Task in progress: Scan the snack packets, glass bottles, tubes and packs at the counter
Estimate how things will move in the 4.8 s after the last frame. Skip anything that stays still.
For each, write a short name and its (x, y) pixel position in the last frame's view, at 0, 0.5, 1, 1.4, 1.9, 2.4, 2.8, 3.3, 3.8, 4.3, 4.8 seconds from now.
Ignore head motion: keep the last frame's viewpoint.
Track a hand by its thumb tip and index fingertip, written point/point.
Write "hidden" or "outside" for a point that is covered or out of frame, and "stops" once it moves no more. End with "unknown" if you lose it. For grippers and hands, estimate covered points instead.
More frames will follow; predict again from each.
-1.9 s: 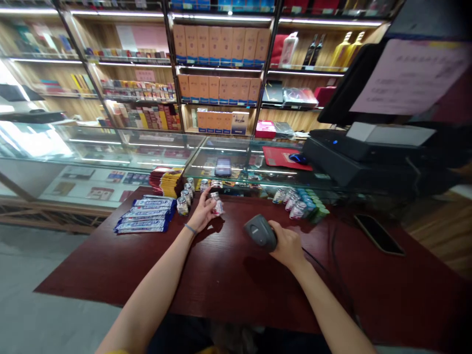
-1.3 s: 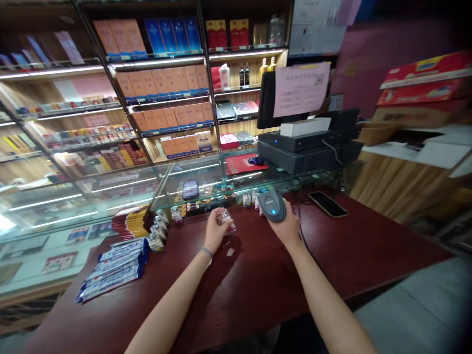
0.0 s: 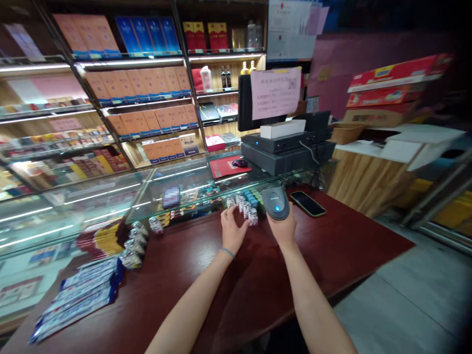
gray barcode scanner: (276, 203) (241, 216) (206, 256) (204, 264) (204, 270) (203, 273) (213, 249) (245, 215) (270, 204) stops
small glass bottle with yellow label: (131, 259) (132, 257) (132, 255) (133, 253) (156, 256) (159, 255) (162, 250) (209, 216) (230, 206) (233, 206) (234, 208)
left hand: (247, 220)/(236, 206) (146, 245)/(138, 238) (140, 260)/(123, 250) (137, 262)/(128, 251) (147, 265)/(147, 241) (151, 264)/(149, 240) (159, 251)/(156, 235) (212, 217)/(203, 208) (234, 211)/(230, 202) (236, 211)/(233, 201) (225, 211)/(216, 200)
right hand: (268, 210)/(278, 203) (234, 224)/(243, 215) (216, 257)/(205, 247) (215, 263)/(202, 253) (214, 270)/(202, 258) (213, 273)/(203, 264) (218, 253)/(213, 241) (245, 223)/(247, 213) (263, 212)/(270, 204) (264, 212)/(272, 203) (261, 212)/(269, 206)

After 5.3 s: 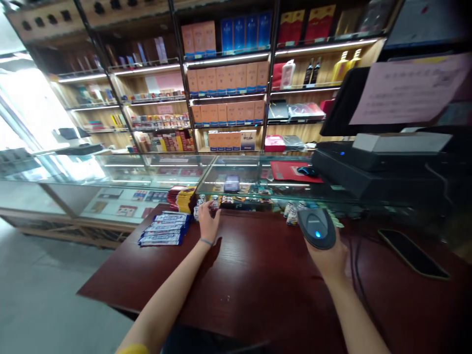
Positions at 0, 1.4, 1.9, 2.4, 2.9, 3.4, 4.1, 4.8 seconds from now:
gray barcode scanner: (317, 227) (272, 246) (259, 260) (262, 255) (266, 249) (289, 237) (357, 228) (364, 230)
small glass bottle with yellow label: hidden (226, 223) (227, 224) (223, 222) (221, 222) (238, 222) (295, 218) (296, 220)
left hand: (219, 210)/(214, 201) (222, 223)/(223, 210) (226, 225)/(227, 213) (220, 220)/(220, 210) (221, 220)/(219, 209) (240, 223)/(235, 211) (299, 228)/(295, 211) (298, 228)/(295, 213)
right hand: (306, 231)/(320, 227) (277, 253)/(275, 235) (268, 265)/(261, 252) (272, 260)/(264, 245) (277, 256)/(270, 240) (291, 244)/(292, 230) (342, 233)/(357, 230) (345, 233)/(365, 231)

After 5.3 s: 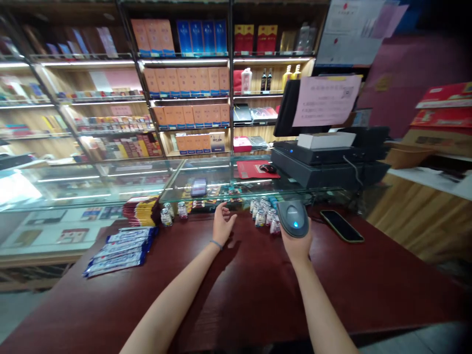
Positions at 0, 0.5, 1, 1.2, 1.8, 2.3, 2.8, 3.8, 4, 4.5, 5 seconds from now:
gray barcode scanner: (293, 218) (252, 228) (247, 232) (248, 236) (228, 251) (231, 246) (256, 236) (308, 214) (315, 216) (341, 220) (329, 217)
small glass bottle with pink label: (182, 209) (182, 209) (185, 209) (195, 211) (200, 224) (200, 222) (210, 227) (266, 226) (277, 232) stops
left hand: (235, 216)/(226, 204) (189, 214)/(177, 202) (188, 212)/(183, 203) (192, 212)/(187, 205) (197, 220)/(198, 211) (195, 219)/(197, 210) (208, 226)/(201, 220) (269, 233)/(263, 222) (280, 240)/(276, 228) (282, 238)/(279, 225) (245, 221)/(236, 209)
right hand: (279, 222)/(292, 218) (245, 235)/(252, 221) (244, 240)/(247, 227) (245, 242)/(247, 228) (238, 258)/(230, 241) (240, 255)/(233, 239) unknown

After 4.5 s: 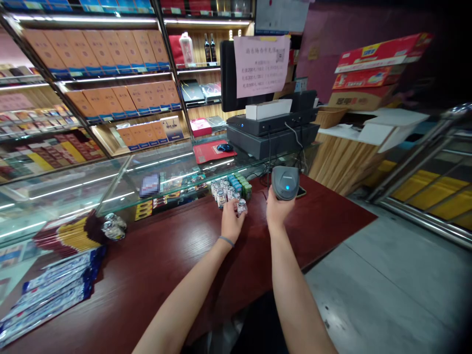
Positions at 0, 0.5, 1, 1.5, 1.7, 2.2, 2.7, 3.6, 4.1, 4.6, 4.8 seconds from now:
gray barcode scanner: (285, 183) (275, 183) (216, 200) (196, 227) (198, 230) (190, 249) (186, 256) (236, 195) (259, 184) (257, 185) (256, 186)
small glass bottle with yellow label: (113, 230) (113, 230) (114, 232) (118, 225) (119, 228) (154, 236) (154, 236) (178, 226) (220, 208) (226, 204) (226, 204)
left hand: (244, 213)/(239, 202) (204, 209)/(192, 199) (120, 234)/(98, 226) (120, 236)/(109, 225) (119, 235)/(112, 225) (141, 237)/(145, 221) (144, 236)/(147, 219) (175, 230)/(170, 219) (223, 212)/(217, 207) (230, 208)/(223, 203) (229, 209)/(223, 203)
right hand: (270, 186)/(283, 183) (260, 189)/(275, 180) (209, 211)/(219, 200) (200, 235)/(199, 224) (201, 237)/(199, 224) (200, 250)/(190, 237) (199, 257)/(189, 248) (230, 204)/(237, 194) (249, 193)/(258, 187) unknown

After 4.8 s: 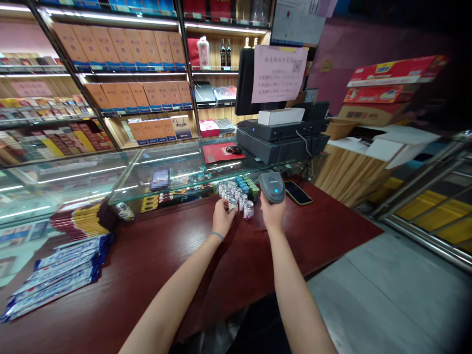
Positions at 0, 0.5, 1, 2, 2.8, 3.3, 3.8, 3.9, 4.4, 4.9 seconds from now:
gray barcode scanner: (265, 188) (262, 189) (221, 206) (208, 222) (195, 245) (200, 236) (235, 205) (247, 196) (270, 188) (275, 189)
small glass bottle with yellow label: (125, 211) (125, 211) (126, 221) (141, 214) (166, 225) (167, 223) (181, 221) (199, 217) (233, 209) (236, 211)
left hand: (235, 209)/(230, 203) (198, 213)/(191, 205) (133, 221)/(120, 215) (137, 212)/(131, 205) (160, 221)/(161, 208) (160, 222)/(160, 208) (180, 221)/(172, 215) (200, 218)/(190, 211) (240, 218)/(227, 207) (241, 219)/(230, 206)

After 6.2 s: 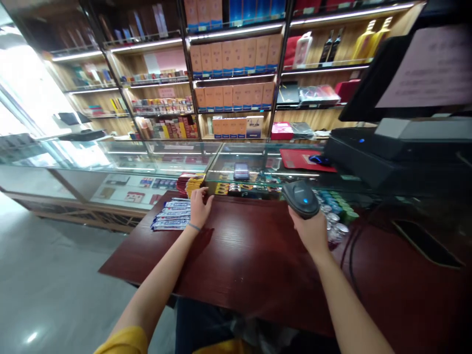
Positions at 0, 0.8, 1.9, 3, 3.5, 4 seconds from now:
gray barcode scanner: (302, 198) (269, 209) (254, 225) (333, 201) (358, 203) (352, 202)
yellow and red snack packet: (195, 181) (196, 179) (223, 200) (266, 212) (285, 205) (287, 203)
left hand: (212, 196)/(209, 189) (196, 186)/(201, 179) (222, 203)/(218, 199) (260, 220)/(264, 217) (280, 213)/(285, 213) (286, 215)/(287, 207)
right hand: (285, 207)/(291, 201) (263, 217)/(269, 208) (257, 234)/(258, 227) (317, 205)/(327, 197) (338, 203)/(346, 201) (333, 204)/(342, 204)

